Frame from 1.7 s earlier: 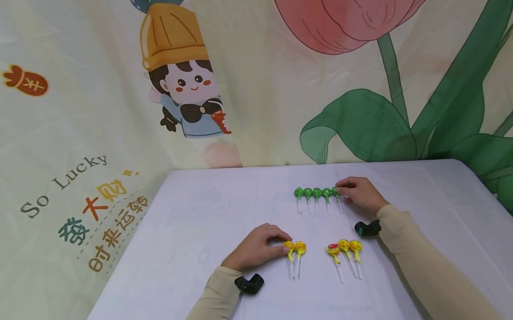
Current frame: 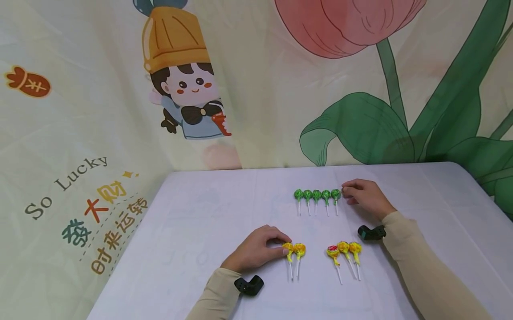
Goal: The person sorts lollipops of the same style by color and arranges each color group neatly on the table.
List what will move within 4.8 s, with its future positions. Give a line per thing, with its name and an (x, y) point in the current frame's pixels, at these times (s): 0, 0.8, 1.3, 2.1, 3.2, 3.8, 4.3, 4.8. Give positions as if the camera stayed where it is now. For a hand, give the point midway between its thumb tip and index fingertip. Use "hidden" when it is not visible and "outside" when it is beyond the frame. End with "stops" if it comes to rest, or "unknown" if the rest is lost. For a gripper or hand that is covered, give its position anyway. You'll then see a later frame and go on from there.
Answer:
yellow lollipop: (289, 252) (288, 253) (288, 253) (283, 243) (287, 231) (293, 224) (295, 218) (299, 215)
left hand: (276, 244) (276, 243) (275, 243) (271, 235) (272, 222) (279, 215) (281, 209) (285, 207)
right hand: (328, 187) (332, 199) (334, 211) (335, 225) (336, 240) stops

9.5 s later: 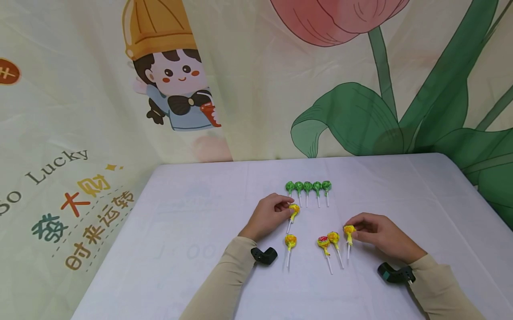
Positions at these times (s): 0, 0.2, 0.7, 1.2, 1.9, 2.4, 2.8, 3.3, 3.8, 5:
yellow lollipop: (350, 235) (350, 235) (350, 231) (346, 219) (330, 206) (326, 204) (319, 204) (310, 207) (308, 209) (303, 212)
left hand: (279, 205) (281, 206) (280, 207) (278, 205) (274, 211) (272, 221) (273, 226) (274, 233) (275, 236) (275, 238)
right hand: (332, 228) (332, 228) (332, 224) (328, 212) (314, 199) (308, 198) (302, 198) (295, 200) (292, 204) (288, 207)

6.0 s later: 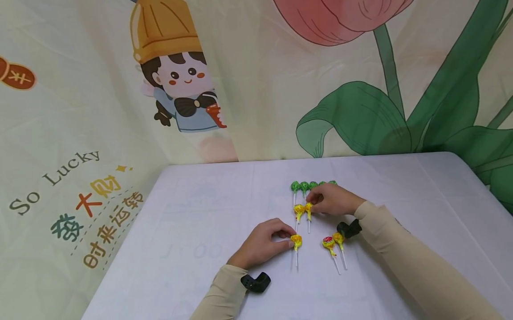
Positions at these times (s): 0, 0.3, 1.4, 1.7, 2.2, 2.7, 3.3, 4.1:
right hand: (294, 206) (299, 202) (316, 212) (320, 216) (326, 226) (325, 232) stops

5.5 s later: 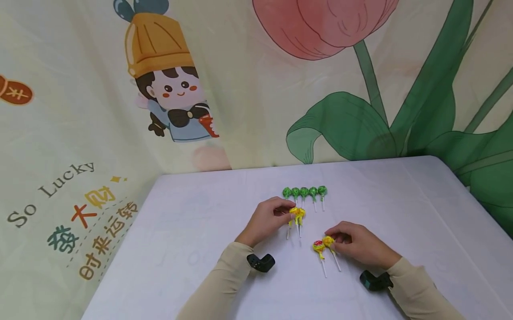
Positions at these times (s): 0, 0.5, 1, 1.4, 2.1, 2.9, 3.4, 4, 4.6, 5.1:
yellow lollipop: (296, 216) (299, 211) (302, 210) (305, 209) (312, 211) stops
left hand: (282, 210) (286, 205) (288, 203) (292, 203) (298, 204) (301, 207) stops

